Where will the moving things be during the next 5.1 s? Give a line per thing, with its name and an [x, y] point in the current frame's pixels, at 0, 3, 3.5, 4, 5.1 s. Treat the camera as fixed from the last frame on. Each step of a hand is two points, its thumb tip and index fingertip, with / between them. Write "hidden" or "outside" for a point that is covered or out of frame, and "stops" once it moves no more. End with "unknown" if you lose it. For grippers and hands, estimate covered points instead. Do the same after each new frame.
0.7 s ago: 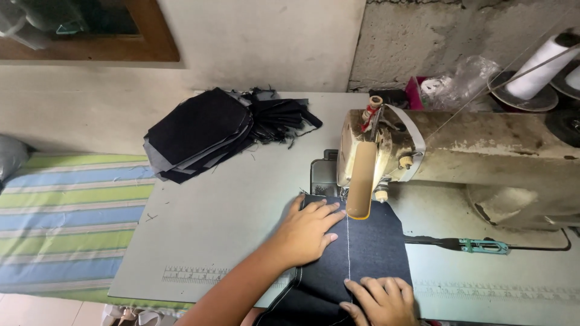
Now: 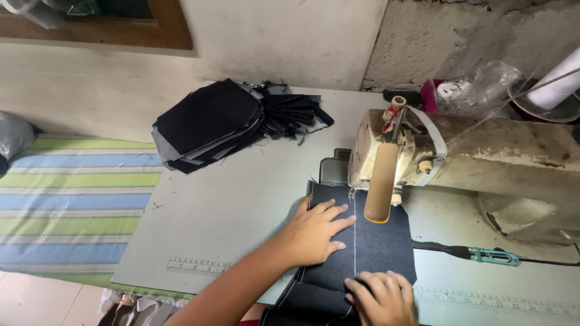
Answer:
light gray cloth: hidden hidden outside [134, 213] [134, 213]
dark denim pocket piece with white stitching: [358, 235] hidden hidden [364, 241] [374, 245]
dark denim pocket piece with white stitching: [319, 306] hidden hidden hidden [352, 307]

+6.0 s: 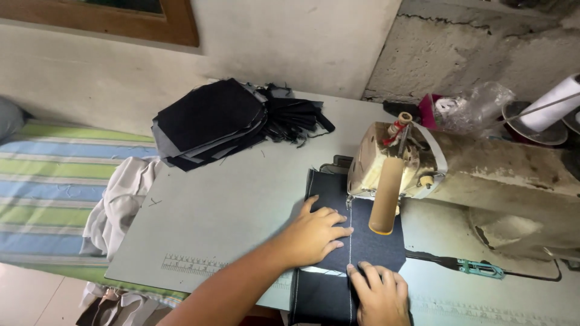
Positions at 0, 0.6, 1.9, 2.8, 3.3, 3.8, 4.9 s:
dark denim pocket piece with white stitching: [353, 226] [339, 195] [335, 163] [331, 151] stops
dark denim pocket piece with white stitching: [335, 301] [336, 285] [350, 254] [354, 234] [356, 242] [355, 225] [339, 180]
left hand: [341, 245]/[351, 234] [336, 239]/[345, 232] [348, 243]/[353, 216] [347, 250]/[352, 217] [347, 269]/[355, 239] [342, 255]/[352, 239] [328, 214]/[347, 212]
right hand: [359, 294]/[350, 266] [371, 261]/[352, 235] [343, 273]/[350, 248] unknown

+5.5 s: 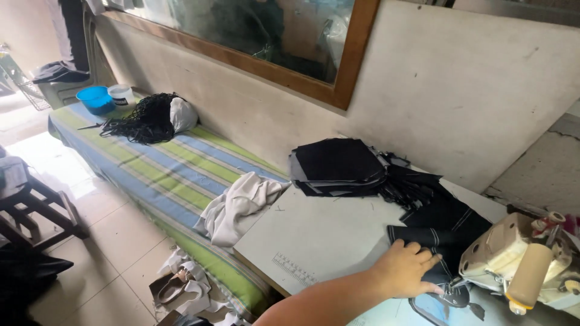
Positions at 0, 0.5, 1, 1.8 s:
dark denim pocket piece with white stitching: [446, 217] [446, 217] [446, 217] [414, 261]
dark denim pocket piece with white stitching: [433, 252] [418, 265] [422, 262] outside
teal thread snips: outside [467, 325] [464, 311] hidden
left hand: [441, 291]/[439, 254] [441, 307]/[403, 278] [404, 294]/[407, 277] outside/[402, 294]

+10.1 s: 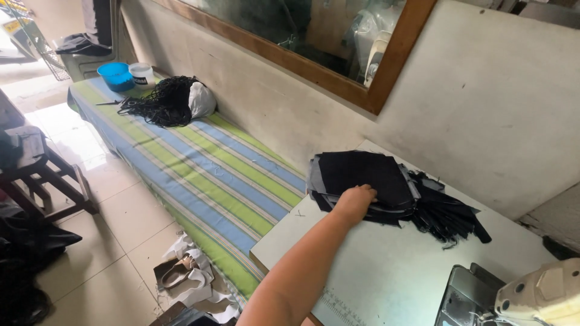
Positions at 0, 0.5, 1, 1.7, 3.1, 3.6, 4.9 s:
gray-backed denim pocket piece: [362, 177] [360, 176] outside outside outside outside [420, 304]
left hand: [374, 199]/[373, 197] [379, 188]/[386, 179] [393, 299]/[416, 289] [425, 315]/[436, 301] outside outside outside

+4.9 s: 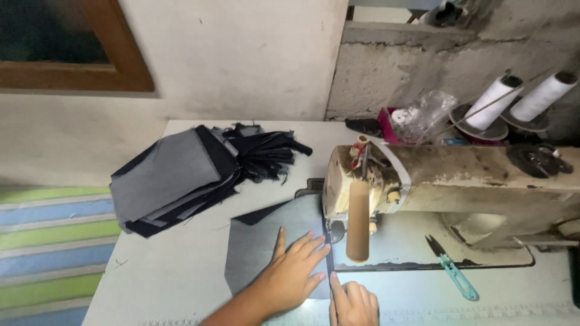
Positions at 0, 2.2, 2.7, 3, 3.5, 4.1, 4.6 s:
gray-backed denim pocket piece: [279, 249] [277, 200] stops
gray-backed denim pocket piece: [165, 174] [155, 168] [236, 260] [268, 303] [283, 323] [281, 320] [280, 300]
left hand: [322, 276]/[328, 249] [196, 182]/[192, 175] [263, 256]/[264, 246] [302, 318]/[307, 276] [315, 255]/[319, 241] [319, 250]/[312, 243] [335, 279]/[329, 243]

